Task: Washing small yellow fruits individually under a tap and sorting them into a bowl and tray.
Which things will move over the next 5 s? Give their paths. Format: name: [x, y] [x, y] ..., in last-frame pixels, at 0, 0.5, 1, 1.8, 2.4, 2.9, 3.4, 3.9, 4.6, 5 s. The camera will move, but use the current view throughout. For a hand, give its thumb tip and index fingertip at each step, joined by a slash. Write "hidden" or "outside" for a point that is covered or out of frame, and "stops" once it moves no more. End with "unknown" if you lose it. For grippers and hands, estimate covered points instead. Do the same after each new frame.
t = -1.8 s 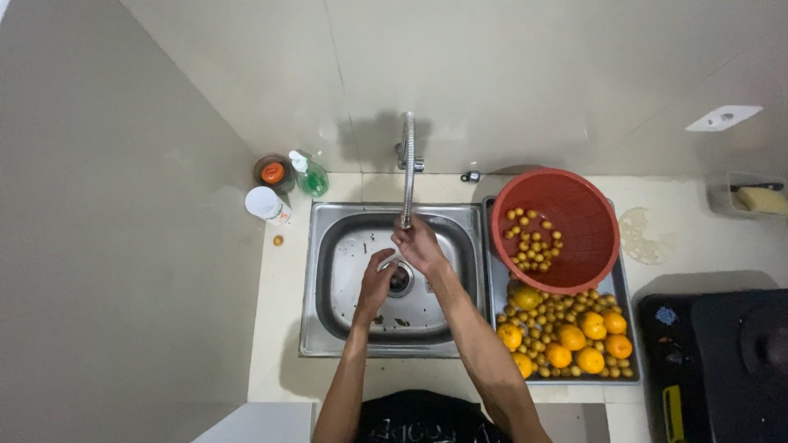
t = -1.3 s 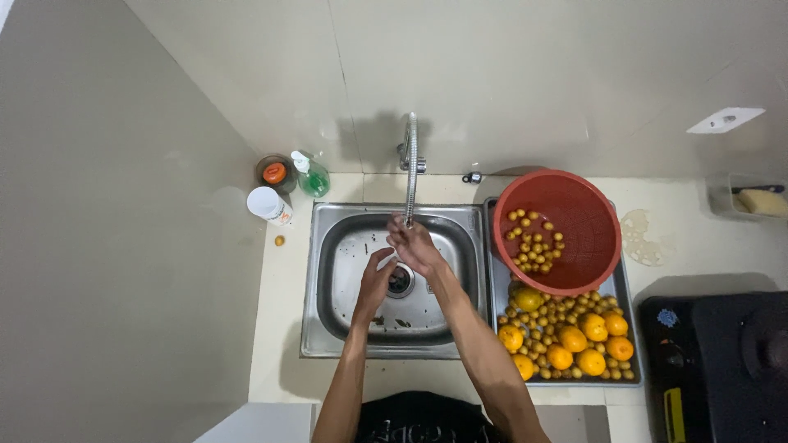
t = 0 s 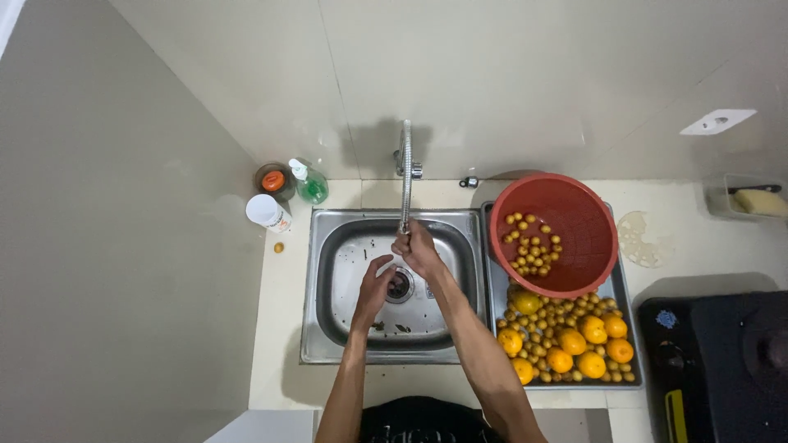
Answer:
right hand: [406, 221]/[407, 231] [390, 234]/[388, 223] [405, 218]/[403, 231] [410, 208]/[405, 230] [399, 220]/[400, 228] [398, 223]/[399, 226] [404, 218]/[407, 230] [395, 223]/[396, 222] [400, 220]/[403, 230] [404, 218]/[408, 233]

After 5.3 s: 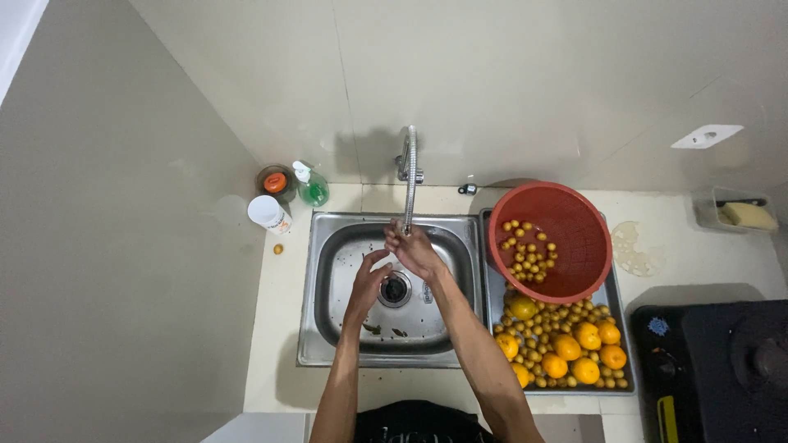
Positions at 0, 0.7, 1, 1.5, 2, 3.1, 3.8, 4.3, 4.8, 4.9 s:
small yellow fruit: [400, 235] [403, 240] [403, 238] [436, 251] [537, 264] hidden hidden hidden hidden hidden
small yellow fruit: hidden hidden hidden hidden hidden [535, 323] [422, 274] [402, 239] stops
left hand: [390, 262]/[385, 250] [391, 263]/[386, 250] [392, 266]/[387, 252] [406, 269]/[399, 256] [453, 299]/[449, 284] [478, 326]/[473, 310] [420, 272]/[431, 263] [399, 225]/[399, 239] [412, 227]/[407, 229] [402, 223]/[400, 237]
right hand: [392, 224]/[392, 224] [405, 226]/[407, 235] [402, 223]/[397, 229] [424, 255]/[425, 246] [534, 264]/[534, 257] [520, 335]/[533, 317] [426, 283]/[433, 270] [423, 281]/[424, 275] [419, 270]/[419, 262] [422, 260]/[419, 251]

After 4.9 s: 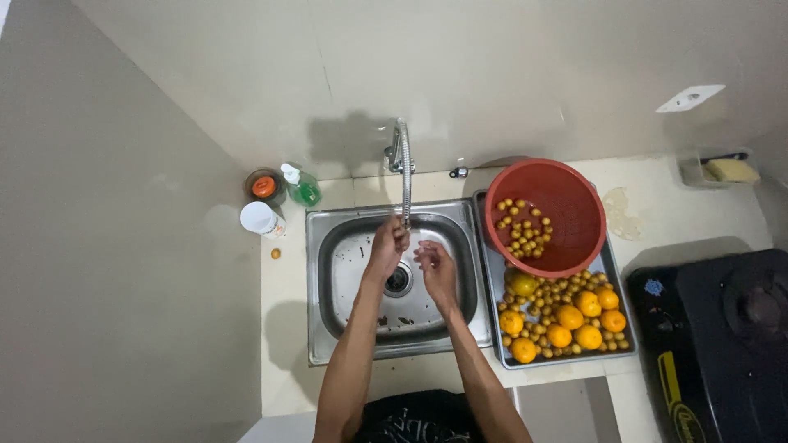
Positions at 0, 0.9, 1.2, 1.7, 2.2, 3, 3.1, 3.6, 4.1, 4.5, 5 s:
left hand: [398, 215]/[398, 229] [409, 220]/[412, 219] [399, 213]/[406, 215] [400, 212]/[404, 228] [403, 213]/[404, 223] [400, 212]/[409, 223] [410, 212]/[412, 212] [407, 214]/[409, 218] [399, 212]/[406, 222] [408, 218]/[412, 220] [410, 220]/[407, 216]
right hand: [422, 250]/[419, 241] [421, 232]/[413, 219] [424, 229]/[411, 219] [427, 230]/[415, 218] stops

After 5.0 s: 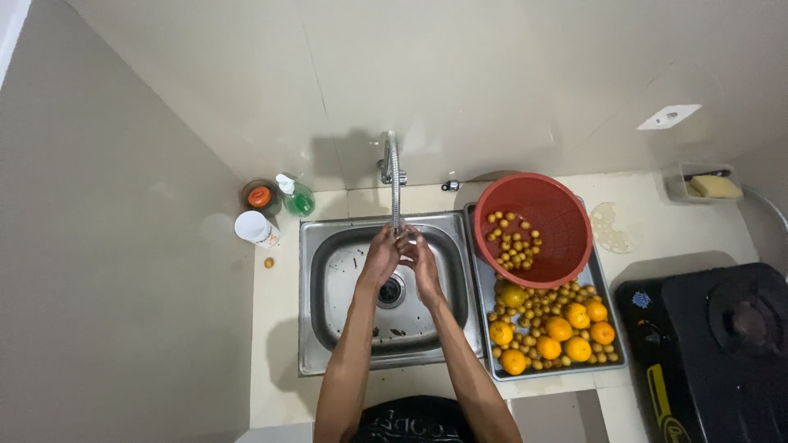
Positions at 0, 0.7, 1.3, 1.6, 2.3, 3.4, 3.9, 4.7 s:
small yellow fruit: [398, 236] [397, 241] [400, 238] [396, 238] [397, 241] [393, 258] [478, 237] hidden
left hand: [401, 230]/[398, 226] [405, 221]/[409, 227] [400, 225]/[405, 231] [401, 222]/[406, 229] [399, 227]/[401, 234] [394, 243]/[387, 248] [423, 288]/[418, 290] [434, 309]/[433, 309]
right hand: [422, 236]/[409, 226] [420, 234]/[410, 222] [414, 231]/[403, 219] [421, 232]/[410, 220] [419, 229]/[402, 219] [393, 258]/[389, 249] [474, 242]/[480, 227] [524, 312]/[527, 302]

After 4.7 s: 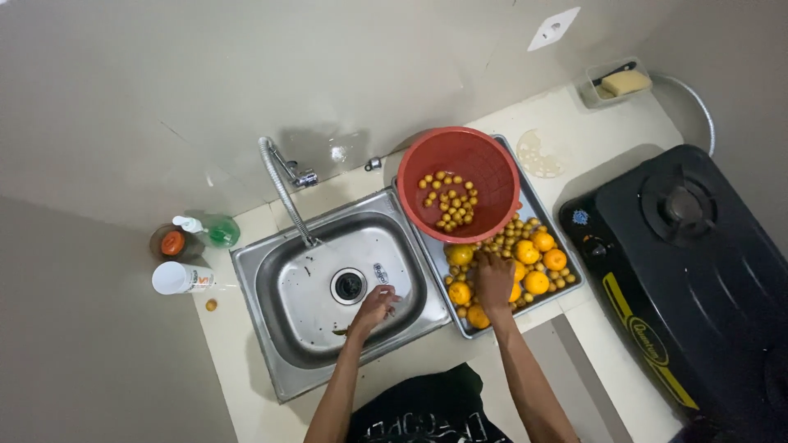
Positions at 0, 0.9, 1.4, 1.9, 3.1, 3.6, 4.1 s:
small yellow fruit: [488, 251] [411, 263] [320, 240] [323, 238] [322, 242] stops
left hand: [393, 291]/[394, 290] [366, 272]/[381, 265] [310, 231]/[318, 240] [312, 227]/[321, 233] [310, 238]/[322, 244] [286, 248]/[313, 242] [277, 250]/[308, 241]
right hand: [478, 265]/[478, 255] [406, 267]/[410, 264] [354, 253]/[355, 242] [348, 268]/[346, 259] [315, 240]/[312, 246] [316, 232]/[319, 246] [310, 239]/[308, 247]

